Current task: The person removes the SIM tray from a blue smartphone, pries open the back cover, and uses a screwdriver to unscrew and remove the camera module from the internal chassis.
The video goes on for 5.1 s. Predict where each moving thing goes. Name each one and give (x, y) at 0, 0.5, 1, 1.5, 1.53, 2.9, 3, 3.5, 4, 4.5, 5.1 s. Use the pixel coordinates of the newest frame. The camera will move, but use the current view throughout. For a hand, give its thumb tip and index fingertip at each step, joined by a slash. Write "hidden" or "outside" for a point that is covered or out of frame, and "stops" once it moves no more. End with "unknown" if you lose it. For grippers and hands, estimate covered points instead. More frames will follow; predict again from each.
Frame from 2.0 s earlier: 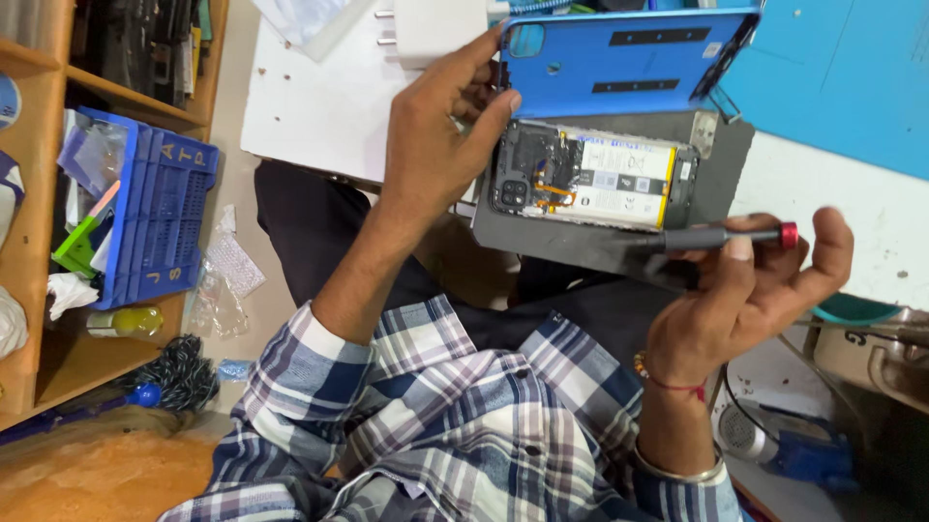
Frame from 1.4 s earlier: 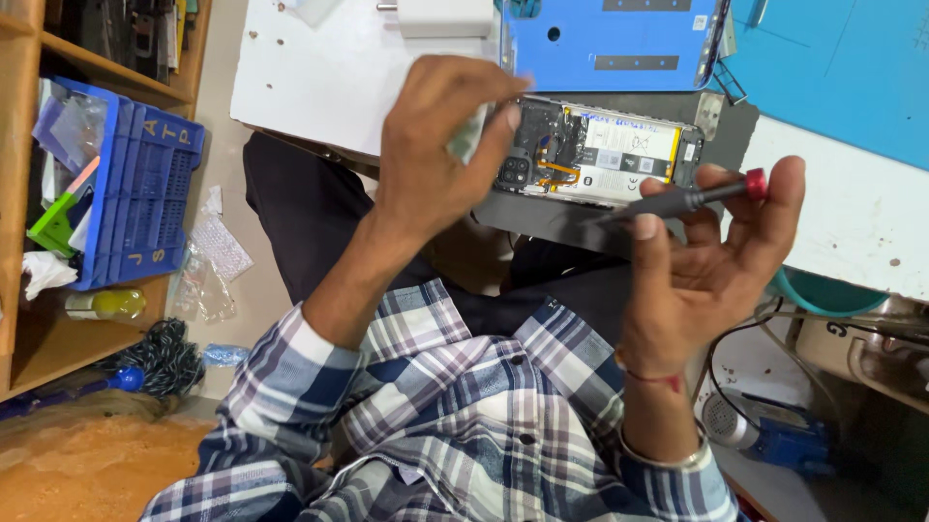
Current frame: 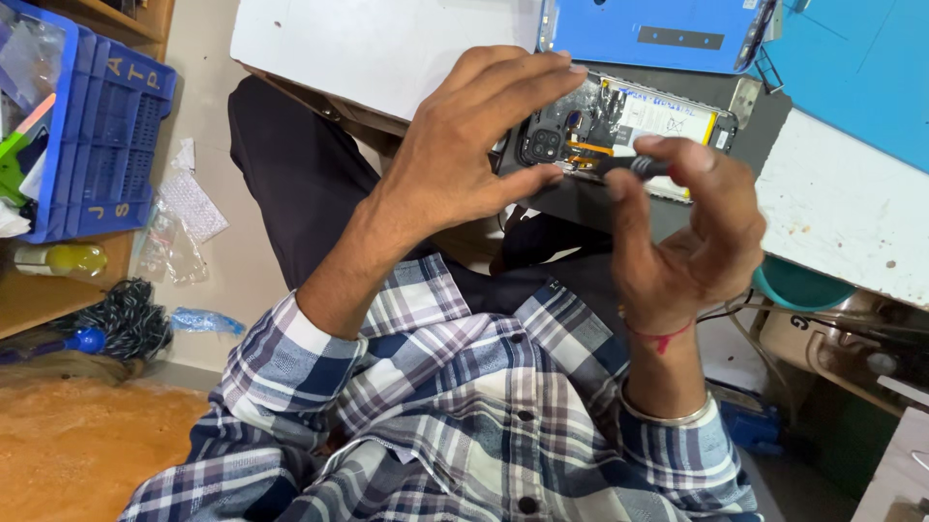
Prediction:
grey screwdriver with red cap: (639, 167) (636, 159) (643, 170) (608, 174) (609, 172) (628, 159) (626, 152) (639, 139) (636, 154) (640, 163) (648, 169)
left hand: (553, 181)/(576, 77) (547, 182)/(567, 76) (549, 186)/(569, 78) (543, 186)/(567, 74) (544, 186)/(566, 74) (549, 180)/(573, 65) (549, 180)/(572, 64) (532, 175)/(581, 59) (533, 174)/(582, 59) (539, 180)/(585, 71) (543, 181)/(578, 75)
right hand: (606, 172)/(696, 148) (623, 163)/(717, 138) (605, 166)/(718, 159) (605, 183)/(666, 158) (605, 183)/(666, 155) (607, 171)/(668, 132) (610, 172)/(674, 127) (611, 173)/(696, 120) (609, 175)/(696, 139) (617, 179)/(701, 139) (634, 181)/(738, 146)

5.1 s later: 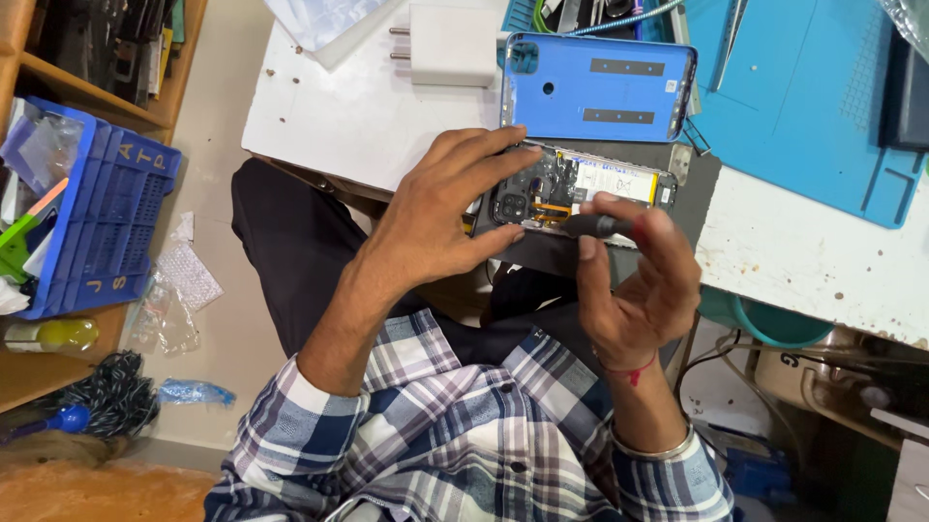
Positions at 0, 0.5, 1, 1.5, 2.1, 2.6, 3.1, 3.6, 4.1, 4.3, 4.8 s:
grey screwdriver with red cap: (597, 226) (586, 223) (578, 236) (567, 222) (560, 220) (572, 218) (571, 220) (572, 208) (562, 218) (562, 217) (675, 214)
opened smartphone chassis: (584, 193) (582, 192) (586, 196) (581, 196) (601, 191) (604, 190) (588, 191) (582, 192) stops
right hand: (590, 235)/(661, 208) (568, 236)/(646, 206) (541, 234)/(612, 222) (543, 228)/(588, 197) (542, 229)/(580, 197) (554, 225)/(590, 193) (547, 231)/(587, 191) (545, 228)/(605, 182) (543, 230)/(587, 197) (538, 233)/(589, 192) (624, 217)/(748, 194)

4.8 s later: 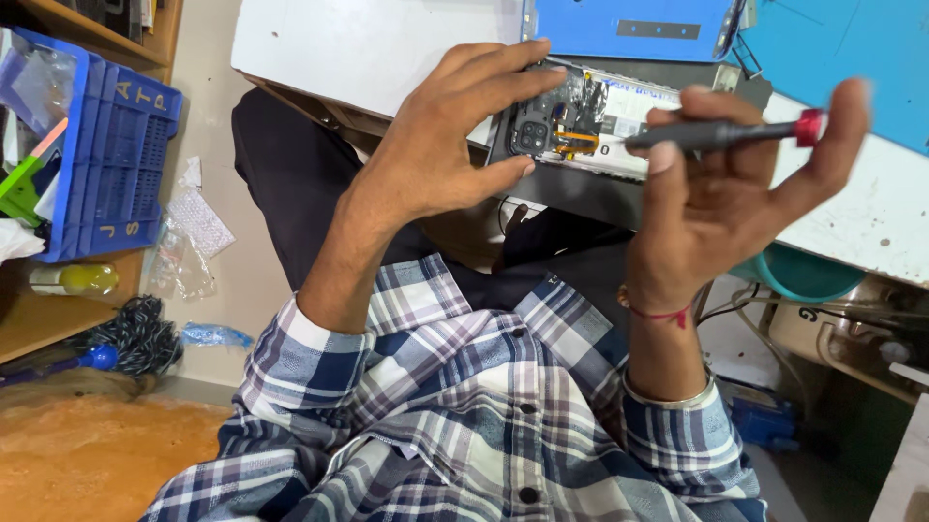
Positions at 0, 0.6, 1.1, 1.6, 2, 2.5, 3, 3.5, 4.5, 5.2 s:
grey screwdriver with red cap: (718, 135) (623, 138) (618, 132) (626, 125) (686, 118) (694, 122) (692, 123) (737, 113) (719, 125) (734, 127)
orange flex cable with fingerprint sensor: (566, 131) (571, 131) (564, 131) (574, 124) (615, 110) (622, 112) (620, 113) (658, 97) (645, 110) (659, 106)
small metal bracket: hidden hidden hidden hidden hidden hidden (556, 151) (603, 80) (596, 33) (596, 33)
left hand: (522, 171)/(558, 75) (543, 170)/(555, 67) (543, 164)/(553, 82) (545, 172)/(555, 79) (540, 173)/(538, 118) (546, 170)/(546, 153) (551, 166)/(548, 151) (590, 92)/(586, 64) (529, 164)/(530, 133) (613, 2)/outside
right hand: (657, 142)/(812, 104) (570, 138)/(582, 141) (572, 131)/(581, 140) (580, 125)/(585, 132) (636, 109)/(635, 121) (641, 111)/(645, 121) (643, 115)/(645, 123) (685, 101)/(677, 115) (675, 108)/(666, 114) (691, 109)/(679, 117)

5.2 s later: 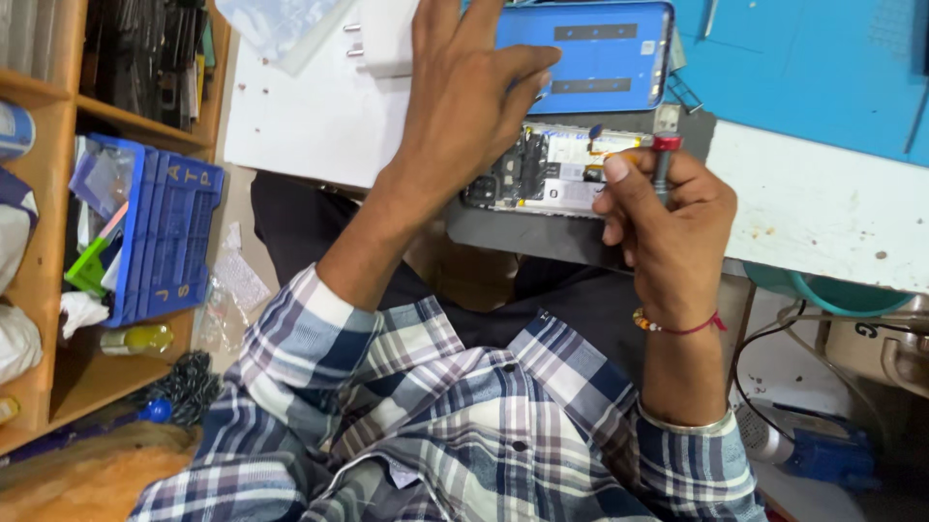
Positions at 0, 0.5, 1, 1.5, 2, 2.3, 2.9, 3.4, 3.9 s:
grey screwdriver with red cap: (662, 171) (624, 66) (698, 57) (695, 97) (730, 143) (724, 193) (746, 178) (595, 167) (549, 194)
blue phone back cover: (584, 58) (584, 58) (558, 67) (562, 100) stops
opened smartphone chassis: (559, 168) (540, 168) (546, 165) (553, 189) (561, 196) (559, 193) (558, 199) (544, 198) (544, 200)
orange flex cable with fingerprint sensor: (597, 157) (558, 90) (571, 126) stops
left hand: (538, 76)/(546, 51) (463, 171)/(471, 149) (491, 185)/(469, 133) (509, 239)/(488, 144) (505, 243)/(491, 155) (505, 238)/(490, 150) (507, 244)/(476, 153) (495, 253)/(476, 163) (497, 251)/(474, 164)
right hand: (618, 159)/(614, 166) (592, 75)/(599, 74) (654, 65)/(679, 60) (661, 109)/(685, 101) (724, 121)/(715, 111) (747, 190)/(809, 144) (696, 199)/(840, 164) (551, 196)/(684, 141) (528, 210)/(590, 186)

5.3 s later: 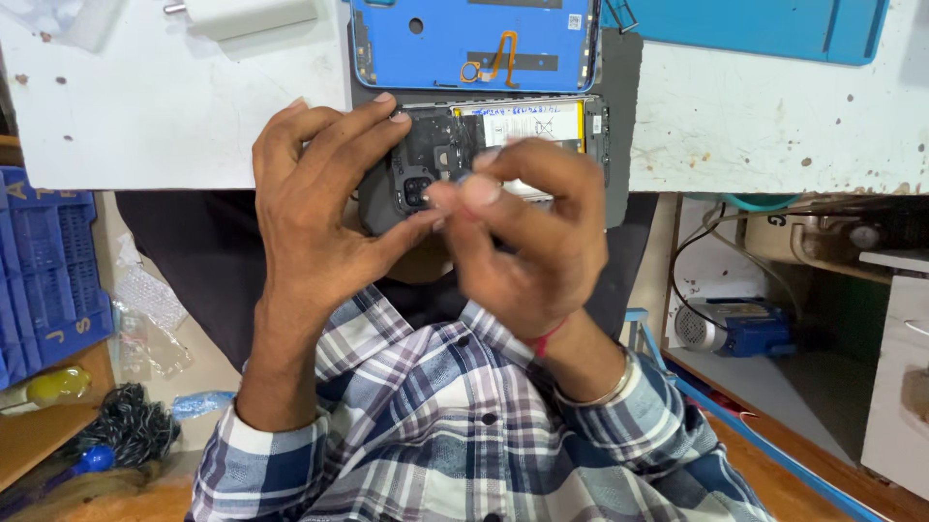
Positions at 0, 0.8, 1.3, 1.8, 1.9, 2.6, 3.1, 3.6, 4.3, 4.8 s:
grey screwdriver with red cap: (459, 190) (489, 175) (485, 142) (509, 130) (507, 126) (494, 125) (473, 151) (481, 125) (477, 129) (472, 128)
opened smartphone chassis: (498, 152) (483, 162) (476, 165) stops
right hand: (441, 201)/(480, 185) (479, 178)/(528, 133) (483, 170)/(539, 112) (496, 152)/(577, 105) (491, 145)/(571, 94) (478, 150)/(550, 88) (496, 140)/(526, 116) (489, 140)/(537, 84) (476, 146)/(532, 70) (477, 159)/(522, 100)

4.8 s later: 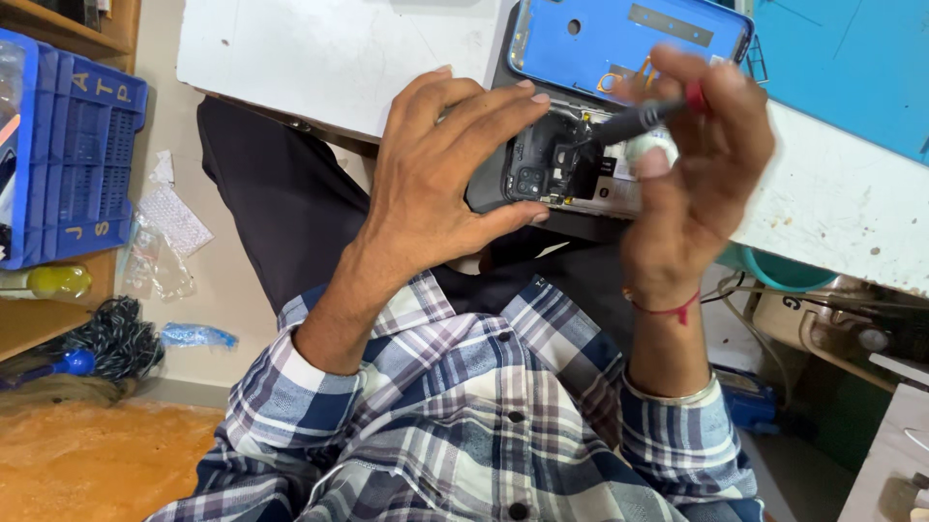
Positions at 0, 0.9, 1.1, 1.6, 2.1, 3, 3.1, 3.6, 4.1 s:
grey screwdriver with red cap: (639, 119) (677, 91) (689, 90) (659, 87) (667, 80) (672, 80) (673, 78) (664, 89) (678, 89)
opened smartphone chassis: (604, 157) (608, 161) (611, 161) (610, 163) (612, 164) (622, 163) (620, 162) (616, 164) (635, 163)
left hand: (541, 216)/(537, 103) (545, 216)/(544, 109) (545, 218)/(543, 112) (547, 218)/(544, 113) (548, 220)/(544, 112) (555, 226)/(550, 114) (557, 214)/(542, 115) (523, 166)/(524, 125) (536, 160)/(536, 118)
right hand: (626, 150)/(709, 102) (655, 108)/(791, 70) (660, 108)/(797, 75) (620, 116)/(740, 61) (638, 97)/(741, 45) (636, 105)/(746, 46) (647, 106)/(752, 53) (655, 114)/(751, 59) (651, 112)/(754, 50)

